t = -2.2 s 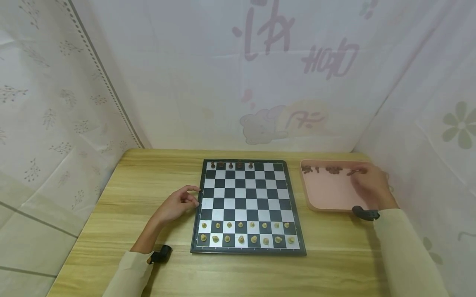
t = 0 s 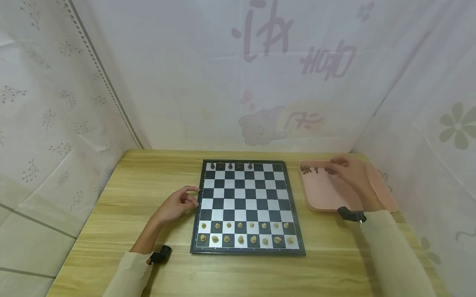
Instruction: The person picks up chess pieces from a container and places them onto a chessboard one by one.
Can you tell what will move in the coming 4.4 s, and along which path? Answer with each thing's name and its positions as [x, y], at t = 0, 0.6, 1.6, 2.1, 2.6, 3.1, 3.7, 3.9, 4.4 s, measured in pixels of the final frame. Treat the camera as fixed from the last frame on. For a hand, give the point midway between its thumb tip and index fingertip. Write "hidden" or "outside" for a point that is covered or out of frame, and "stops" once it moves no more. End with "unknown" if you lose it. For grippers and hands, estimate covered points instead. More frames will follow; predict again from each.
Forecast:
dark brown chess bishop: [328, 167] [307, 160] [273, 161] [262, 165] stops
right hand: [338, 162] [316, 158] [281, 158] [270, 164] [267, 166] [269, 166] [286, 160] [297, 159] [323, 162]

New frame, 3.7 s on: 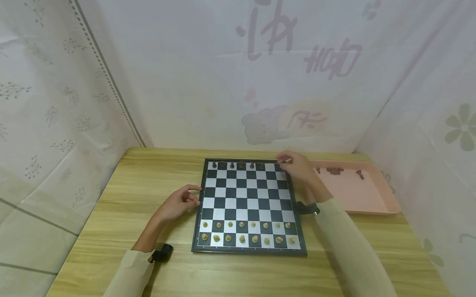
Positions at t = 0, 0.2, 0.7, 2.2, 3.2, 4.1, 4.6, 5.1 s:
right hand: [288, 160] [299, 159] [326, 163] [346, 169] [345, 170] stops

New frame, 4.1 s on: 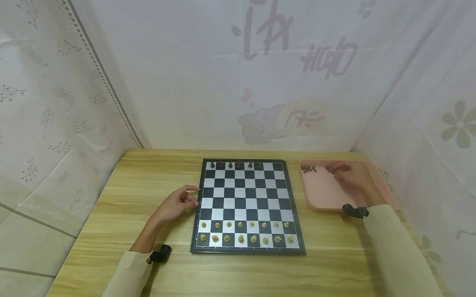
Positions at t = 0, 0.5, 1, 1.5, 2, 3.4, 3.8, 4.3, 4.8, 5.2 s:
dark brown chess knight: [334, 171] [335, 172] [332, 174] [331, 172] [324, 164] [290, 160] [278, 161] [270, 166] stops
right hand: [344, 172] [346, 172] [344, 172] [343, 169] [334, 163] [298, 161] [288, 159] [279, 163] stops

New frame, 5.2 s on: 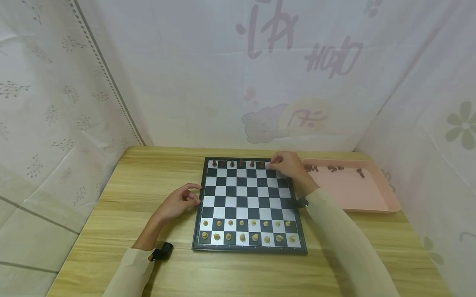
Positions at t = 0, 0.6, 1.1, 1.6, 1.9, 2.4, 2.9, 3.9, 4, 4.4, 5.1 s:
right hand: [278, 165] [295, 160] [339, 161] [366, 166] [370, 168] [365, 168] [363, 167] [365, 168] [362, 166] [348, 162] [324, 154]

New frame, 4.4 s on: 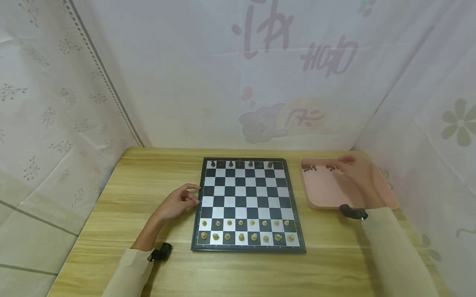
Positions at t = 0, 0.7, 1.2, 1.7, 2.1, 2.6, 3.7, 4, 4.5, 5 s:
dark brown chess rook: [251, 164] [251, 164] [251, 164] [251, 164] [251, 164] [251, 164] [250, 163] [250, 163] [255, 158] [270, 155]
right hand: [347, 160] [322, 153] [303, 153] [286, 154] [271, 156] [262, 161] [258, 163] [259, 164] [263, 160] [278, 153]

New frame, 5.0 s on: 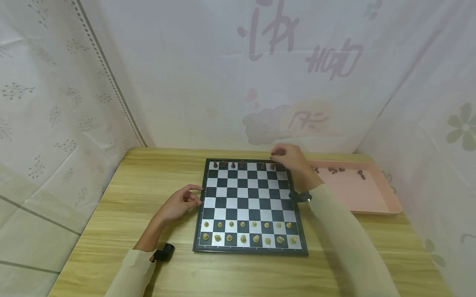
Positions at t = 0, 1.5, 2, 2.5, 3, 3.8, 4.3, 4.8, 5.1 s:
dark brown chess rook: [272, 157] [281, 167] stops
tall dark brown chess king: [361, 174] [361, 174] [361, 174] [361, 174] [360, 172] [348, 171] [333, 170] [318, 163] [308, 158]
right hand: [280, 155] [306, 161] [352, 167] [377, 174] [372, 176] [357, 177] [343, 170] [325, 162] [316, 160]

